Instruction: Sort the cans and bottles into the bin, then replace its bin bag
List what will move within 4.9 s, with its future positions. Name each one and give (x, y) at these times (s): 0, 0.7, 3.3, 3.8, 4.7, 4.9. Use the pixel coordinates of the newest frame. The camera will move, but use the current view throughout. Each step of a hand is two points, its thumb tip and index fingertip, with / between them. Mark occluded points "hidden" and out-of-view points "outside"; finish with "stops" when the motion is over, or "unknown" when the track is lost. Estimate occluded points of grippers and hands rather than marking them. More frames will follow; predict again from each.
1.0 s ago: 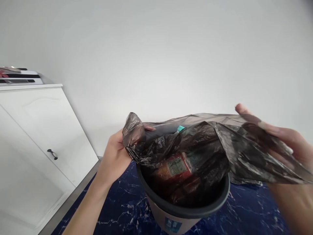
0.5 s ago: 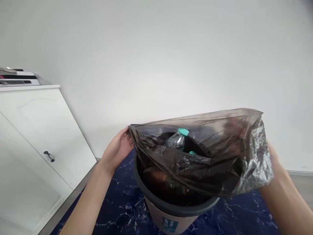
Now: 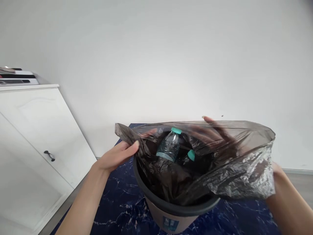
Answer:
filled black trash bag: (186, 163) (180, 159) hidden hidden hidden hidden
left hand: (139, 141)/(154, 135) (125, 119)/(142, 119) unknown
right hand: (227, 146)/(205, 119) (241, 115)/(226, 113) unknown

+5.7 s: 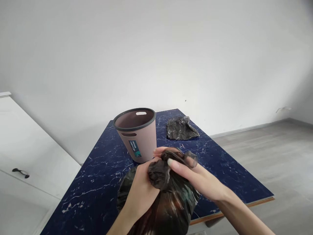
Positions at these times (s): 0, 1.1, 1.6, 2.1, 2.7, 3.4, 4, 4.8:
filled black trash bag: (164, 202) (158, 206) (157, 211) (160, 212) (159, 209) (157, 214) (159, 216) (152, 220)
left hand: (172, 167)/(176, 167) (141, 154)/(147, 176) (166, 176)/(160, 171) unknown
right hand: (168, 161)/(156, 150) (176, 146)/(171, 153) (142, 222)/(151, 172) (162, 156)/(151, 161) (176, 151)/(165, 160) (161, 167)/(166, 179) (169, 198)/(174, 204) (167, 195)/(169, 207)

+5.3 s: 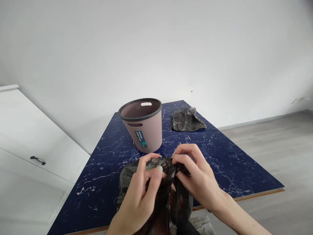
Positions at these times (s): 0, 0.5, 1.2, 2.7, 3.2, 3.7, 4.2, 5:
filled black trash bag: (164, 204) (161, 205) (156, 202) (216, 158) (226, 148) (221, 152) stops
empty black bin liner: (187, 121) (187, 121) (187, 121) (187, 121) (187, 121) (187, 121) (187, 121) (176, 157)
left hand: (161, 170)/(162, 158) (167, 159)/(167, 170) (146, 155)/(146, 154) (135, 161)/(136, 158) (137, 153)/(137, 153) (131, 142)/(129, 141) (131, 144)/(131, 143) (142, 159)/(144, 159)
right hand: (182, 166)/(174, 165) (178, 168)/(171, 166) (183, 187)/(183, 187) (230, 136)/(236, 139) (252, 135)/(255, 137) (180, 150)/(178, 144) (168, 137)/(170, 131) (160, 185)/(156, 174)

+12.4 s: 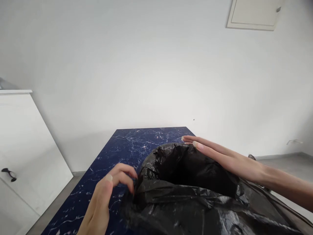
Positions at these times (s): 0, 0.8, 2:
mauve bin with dark rim: hidden outside (198, 149)
empty black bin liner: (193, 186) (186, 194) (199, 134)
left hand: (112, 183)/(127, 202) (146, 224)/(142, 203) (126, 173)/(121, 167)
right hand: (195, 148)/(183, 141) outside/(210, 212) (198, 136)/(208, 135)

